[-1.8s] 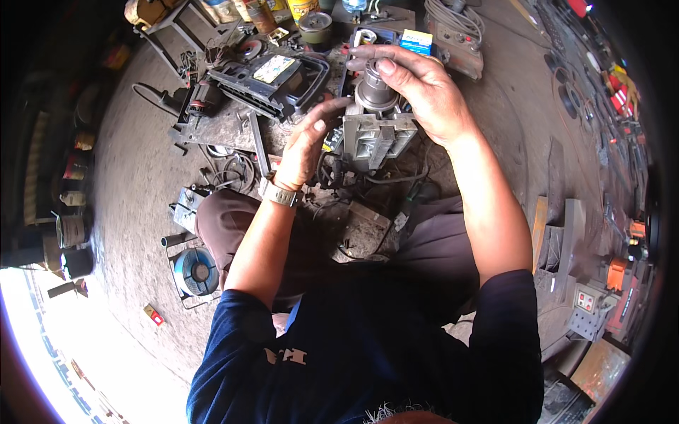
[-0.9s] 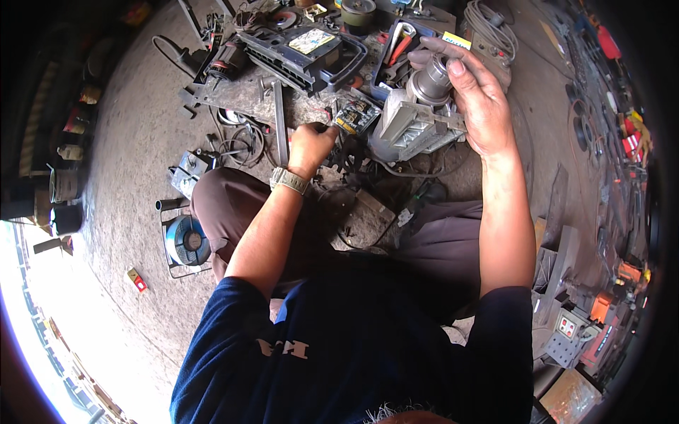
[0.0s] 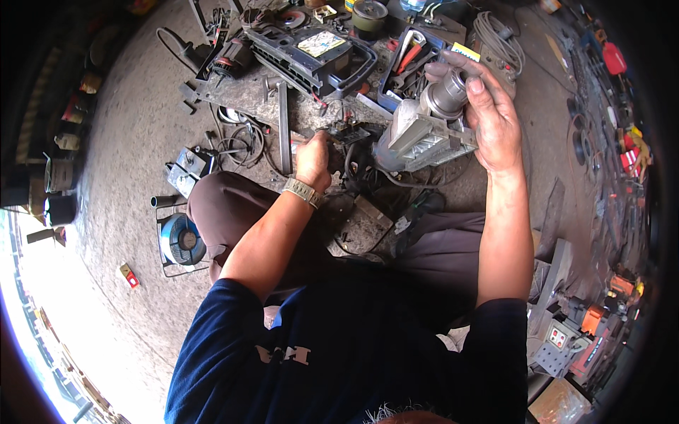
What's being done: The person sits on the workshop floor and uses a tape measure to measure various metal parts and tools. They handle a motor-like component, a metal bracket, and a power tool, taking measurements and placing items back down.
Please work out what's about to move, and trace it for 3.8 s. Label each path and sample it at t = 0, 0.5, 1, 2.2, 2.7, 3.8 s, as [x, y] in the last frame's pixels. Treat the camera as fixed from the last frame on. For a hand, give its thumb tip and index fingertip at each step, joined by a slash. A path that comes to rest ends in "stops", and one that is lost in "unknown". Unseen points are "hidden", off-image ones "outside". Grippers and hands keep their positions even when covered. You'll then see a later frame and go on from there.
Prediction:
small circuit board with wires: [350, 136] [323, 134] [337, 120] hidden hidden hidden
left hand: [327, 134]/[332, 138] [291, 130]/[293, 135] [398, 145]/[395, 82] [436, 86]/[444, 84] [437, 89]/[445, 86] [442, 71]/[454, 76]
right hand: [474, 78]/[443, 55] [467, 78]/[440, 56] [463, 82]/[440, 56] [427, 158]/[439, 117] [427, 157]/[432, 123] [350, 200]/[356, 185]

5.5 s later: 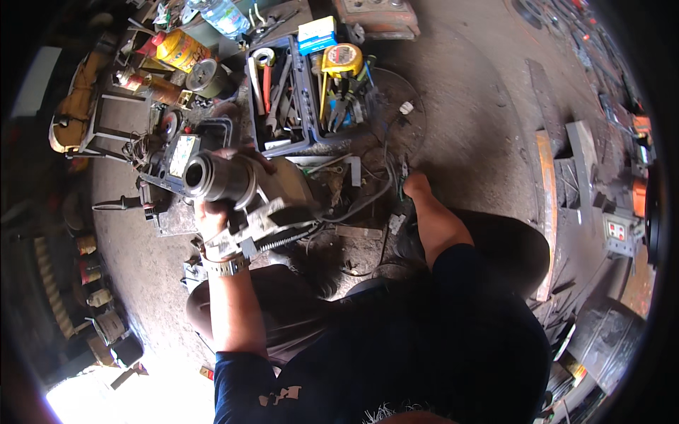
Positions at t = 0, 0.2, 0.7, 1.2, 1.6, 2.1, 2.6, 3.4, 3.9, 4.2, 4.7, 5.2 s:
grey drill motor with rack plate: [265, 199] [263, 190] [262, 189] [274, 181] [279, 188] [274, 195] [274, 200] [281, 184] [280, 188] [283, 185] [270, 192] [260, 193]
yellow tape measure: [342, 59] [342, 59] [342, 59] [342, 59] [342, 59] [337, 59] [338, 46] outside [374, 15] [408, 54] [384, 96] [370, 189]
green-handled pliers: [404, 178] [404, 168] [443, 155] [305, 52] hidden hidden hidden hidden hidden hidden hidden hidden
left hand: [212, 198]/[243, 151] [210, 218]/[237, 150] [228, 188]/[253, 139] [244, 157]/[254, 120] [254, 168]/[261, 124] [253, 183]/[253, 130] [254, 180]/[262, 138] [246, 154]/[262, 123] [257, 157]/[277, 128] [257, 153]/[277, 120] [217, 178]/[251, 122] [229, 229]/[232, 126]
right hand: [407, 180]/[410, 179] [407, 172]/[412, 172] [441, 152]/[449, 153] [302, 60]/[306, 62] [356, 90]/[324, 66] [344, 72]/[322, 54] [334, 56]/[331, 31] outside outside [443, 9]/[371, 19] [413, 59]/[365, 27] [383, 186]/[351, 129]

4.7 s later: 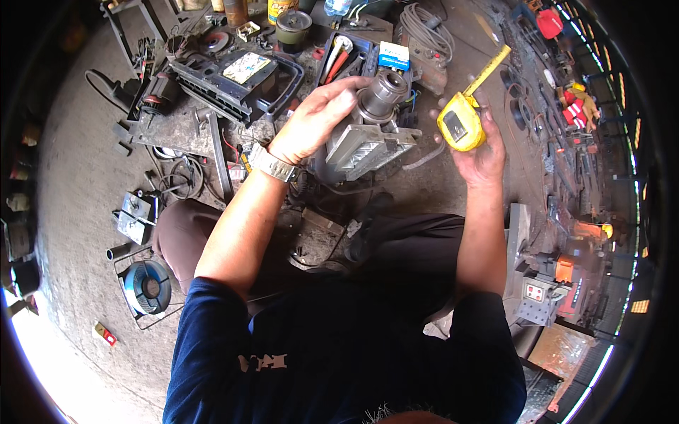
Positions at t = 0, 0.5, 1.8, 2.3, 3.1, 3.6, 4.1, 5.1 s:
yellow tape measure: [460, 123] [463, 155] [461, 151] [466, 153] [458, 152] stops
left hand: [355, 99]/[370, 84] [347, 138]/[357, 76] [343, 130]/[357, 76] [343, 131]/[357, 77] [343, 127]/[350, 71] stops
right hand: [490, 116]/[463, 84] [454, 164]/[458, 127] [441, 155]/[449, 121] [445, 158]/[453, 124] [435, 160]/[441, 126] stops

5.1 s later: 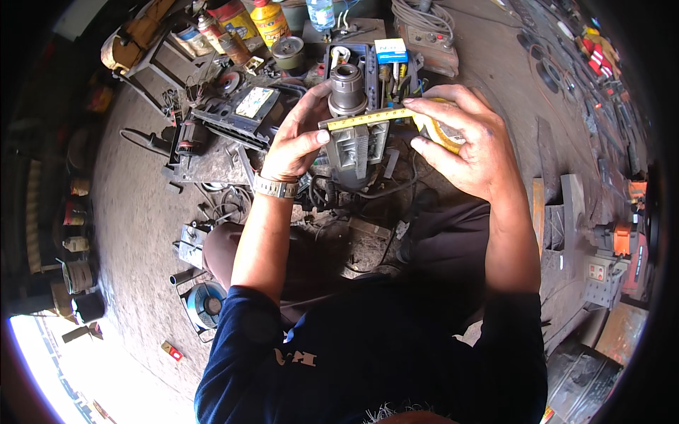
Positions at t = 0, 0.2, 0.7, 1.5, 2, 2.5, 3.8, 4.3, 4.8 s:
yellow tape measure: [440, 126] [440, 126] [442, 127] [439, 125] [439, 126] [438, 126] [511, 87] [533, 113] [532, 115]
right hand: [423, 141]/[414, 106] [422, 142]/[413, 105] [425, 142]/[416, 106] [422, 141]/[415, 104] [422, 139]/[414, 105] [422, 140]/[414, 106] [529, 72]/[511, 66] [549, 102]/[537, 96] [547, 105]/[536, 101]

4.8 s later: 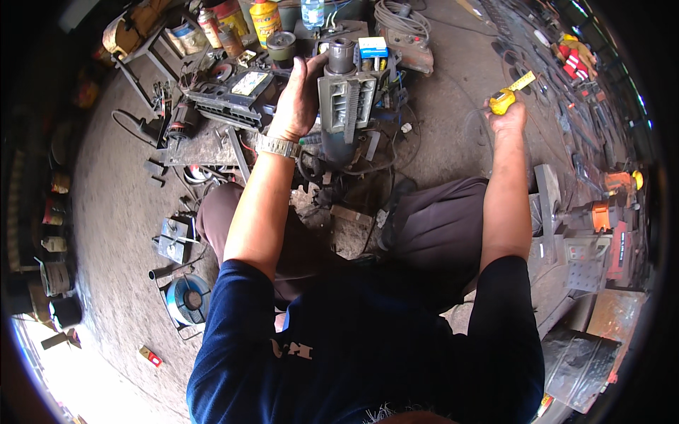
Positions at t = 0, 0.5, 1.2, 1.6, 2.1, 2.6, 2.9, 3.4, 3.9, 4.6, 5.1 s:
left hand: [293, 56]/[333, 55] [291, 56]/[331, 54] [298, 52]/[334, 52] [312, 50]/[341, 55] [320, 48]/[345, 51] [318, 53]/[336, 53] [321, 52]/[341, 55] [322, 53]/[338, 52] [316, 52]/[339, 53] stops

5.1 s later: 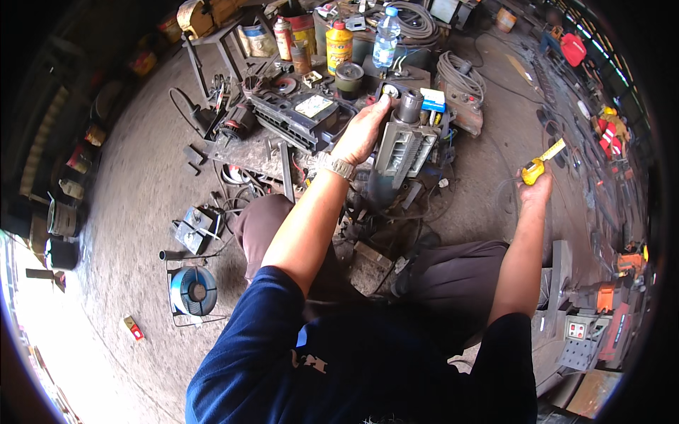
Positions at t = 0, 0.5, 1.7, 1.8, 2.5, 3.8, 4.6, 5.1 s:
grey drill motor with rack plate: [399, 149] [397, 145] [357, 144] [357, 143] [356, 132] [351, 145] stops
yellow tape measure: [533, 171] [536, 173] [534, 168] [534, 168] [528, 162] stops
left hand: [383, 96]/[404, 104] [385, 90]/[402, 99] [332, 92]/[335, 88] [330, 93]/[332, 90] [337, 86]/[335, 82] [319, 97]/[322, 93] [326, 95]/[328, 92] [326, 93]/[328, 89]
right hand: [546, 159]/[537, 158] [550, 161]/[540, 160] [547, 154]/[539, 152] [546, 154]/[538, 152] [540, 147]/[532, 146] [527, 145]/[523, 142] [528, 145]/[523, 142] [533, 147]/[527, 145]

